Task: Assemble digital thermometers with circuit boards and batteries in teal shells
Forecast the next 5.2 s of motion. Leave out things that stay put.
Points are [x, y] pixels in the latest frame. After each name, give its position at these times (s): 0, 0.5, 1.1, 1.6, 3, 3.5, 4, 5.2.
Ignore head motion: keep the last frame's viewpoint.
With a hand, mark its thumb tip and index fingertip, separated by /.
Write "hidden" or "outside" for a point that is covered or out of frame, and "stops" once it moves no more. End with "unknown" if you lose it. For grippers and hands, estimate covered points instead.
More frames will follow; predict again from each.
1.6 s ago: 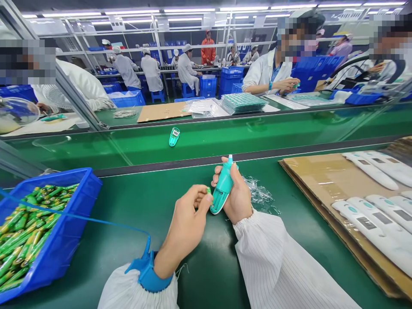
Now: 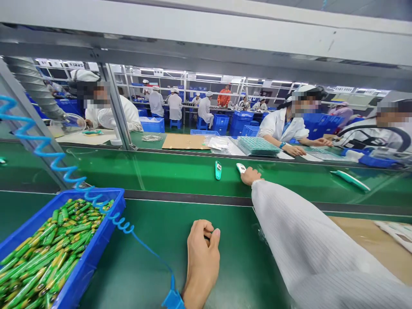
teal and white thermometer: [242, 170] [248, 176] [248, 176] [248, 176] [248, 176] [248, 176] [248, 176] hidden
teal thermometer shell with circuit board: [218, 170] [218, 170] [206, 171] [210, 229] [241, 250] [251, 240] [279, 239] [268, 242]
white thermometer front cover: hidden hidden hidden hidden [350, 206] [233, 229] [243, 230] [233, 233]
left hand: [216, 229]/[215, 232] [215, 228]/[215, 231] [210, 222]/[211, 226] [216, 223]/[218, 223] [219, 217]/[231, 235] [230, 230]/[225, 217] [238, 236]/[238, 227] [237, 245]/[236, 232]
right hand: [238, 168]/[243, 167] [212, 183]/[217, 183] [210, 177]/[208, 177] [226, 223]/[222, 216] [337, 203]/[339, 211] [235, 226]/[230, 207] [248, 219]/[235, 210] [246, 221]/[232, 218]

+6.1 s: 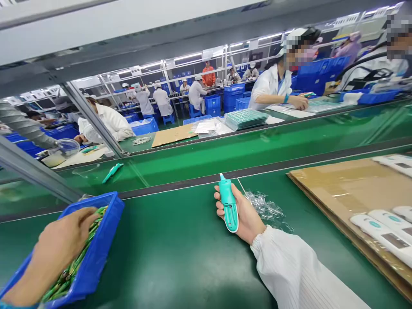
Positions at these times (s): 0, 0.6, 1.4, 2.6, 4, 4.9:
teal thermometer shell with circuit board: [228, 203] [233, 194] [222, 196] [206, 165] [256, 134] [256, 134]
teal thermometer shell with circuit board: [113, 173] [113, 173] [113, 173] [113, 173] [173, 158] [180, 198]
white thermometer front cover: [236, 216] hidden hidden [203, 162] [257, 132] [257, 132]
left hand: [112, 212]/[112, 212] [226, 214]/[226, 215] [233, 217]/[224, 224] [206, 203]/[204, 211] [173, 161]/[171, 162] [185, 198]/[188, 203]
right hand: [229, 184]/[217, 187] [238, 178]/[224, 179] [234, 184]/[220, 184] [213, 164]/[218, 164] [205, 207]/[201, 207] [228, 196]/[230, 200]

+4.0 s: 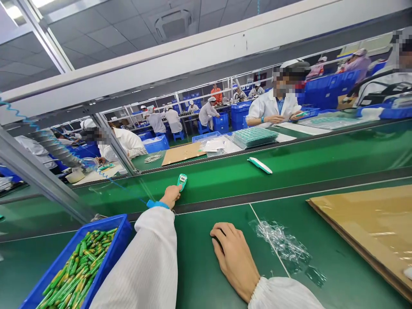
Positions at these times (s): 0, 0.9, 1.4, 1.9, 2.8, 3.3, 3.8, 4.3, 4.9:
teal thermometer shell with circuit board: [182, 181] [192, 233] [184, 231] [191, 240] [190, 239] [200, 232] [204, 240] [207, 237] [197, 246]
white thermometer front cover: outside outside outside [411, 197] [189, 258] [202, 248] [209, 241] [209, 242] [197, 246]
left hand: [183, 182]/[180, 182] [194, 226]/[197, 231] [202, 232]/[202, 218] [205, 229]/[212, 235] [208, 235]/[207, 222] [206, 231]/[202, 224] [220, 244]/[217, 225] [215, 245]/[216, 228] [211, 234]/[215, 251]
right hand: [216, 237]/[211, 237] [241, 226]/[243, 230] [396, 195]/[401, 194] [389, 185]/[403, 186] [210, 234]/[208, 222] [218, 237]/[215, 218] [223, 221]/[220, 212] [229, 216]/[221, 217] [219, 223]/[214, 225]

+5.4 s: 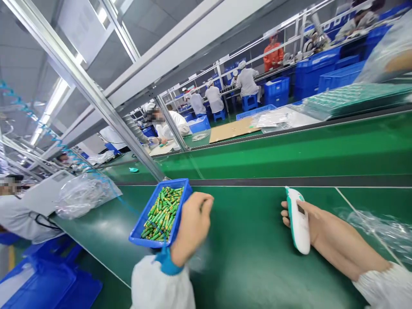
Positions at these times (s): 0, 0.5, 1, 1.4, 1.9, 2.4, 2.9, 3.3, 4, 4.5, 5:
teal thermometer shell with circuit board: [295, 221] [311, 219] [331, 218] [333, 216] [341, 216] [343, 215] [342, 215] [334, 214] [301, 198] [298, 200] [303, 198]
white thermometer front cover: [300, 221] [320, 230] [346, 241] hidden hidden hidden hidden hidden [296, 198] [290, 200] [296, 197]
green and gold battery: hidden hidden [273, 197] [305, 214] [314, 222] [292, 207] [270, 209] stops
left hand: [210, 201]/[213, 200] [172, 199]/[169, 194] [271, 198]/[263, 195] [302, 214]/[297, 212] [309, 219]/[310, 222] [287, 208]/[286, 209] [274, 210]/[278, 212] [346, 249]/[333, 227] [297, 216]/[298, 206] [296, 224]/[309, 234] [287, 223]/[299, 222]

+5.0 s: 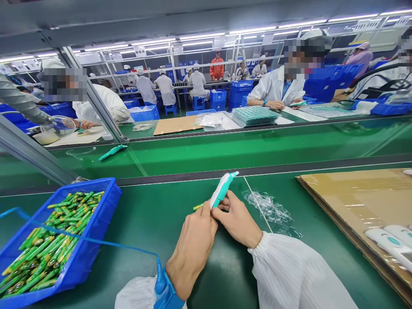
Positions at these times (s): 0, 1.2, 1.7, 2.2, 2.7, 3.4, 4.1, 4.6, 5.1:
teal thermometer shell with circuit board: [223, 191] [209, 199] [207, 191] [205, 197] [202, 198] [207, 199] [241, 184] [239, 188] [224, 204]
teal thermometer shell with circuit board: [113, 152] [113, 152] [113, 152] [113, 152] [113, 152] [113, 152] [173, 141] [176, 148] [194, 180]
white thermometer front cover: [218, 190] [200, 199] [200, 184] [196, 198] [194, 200] [166, 192] [157, 204] stops
left hand: [210, 215]/[219, 212] [211, 205]/[217, 178] [209, 201]/[210, 184] [205, 198]/[206, 179] [209, 208]/[198, 179] [161, 203]/[163, 192] [172, 151]/[167, 147] unknown
right hand: [210, 208]/[214, 201] [209, 227]/[204, 195] [205, 225]/[201, 207] [207, 227]/[203, 199] [203, 219]/[198, 197] [209, 204]/[204, 205] [238, 213]/[217, 191] [238, 212]/[217, 192] [227, 226]/[210, 225]

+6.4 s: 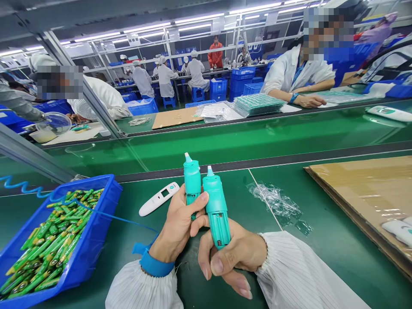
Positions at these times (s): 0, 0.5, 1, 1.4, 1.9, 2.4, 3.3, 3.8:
teal thermometer shell with circuit board: [217, 209] [212, 196] [200, 194] [200, 197] [203, 199] [210, 200] [208, 205] [208, 205]
teal thermometer shell with circuit board: [192, 185] [183, 170] [158, 179] [164, 182] [163, 182] [172, 181] stops
left hand: [209, 190]/[204, 193] [202, 184]/[195, 189] [186, 177]/[186, 190] [189, 180]/[191, 189] [191, 181]/[189, 191] [198, 184]/[193, 193] [197, 181]/[194, 193] [197, 181]/[195, 193]
right hand: [221, 268]/[193, 232] [221, 184]/[210, 209] [202, 211]/[193, 195] [201, 213]/[192, 196] [206, 201]/[195, 198] [210, 201]/[207, 207] [210, 206]/[207, 207] [209, 205]/[207, 207]

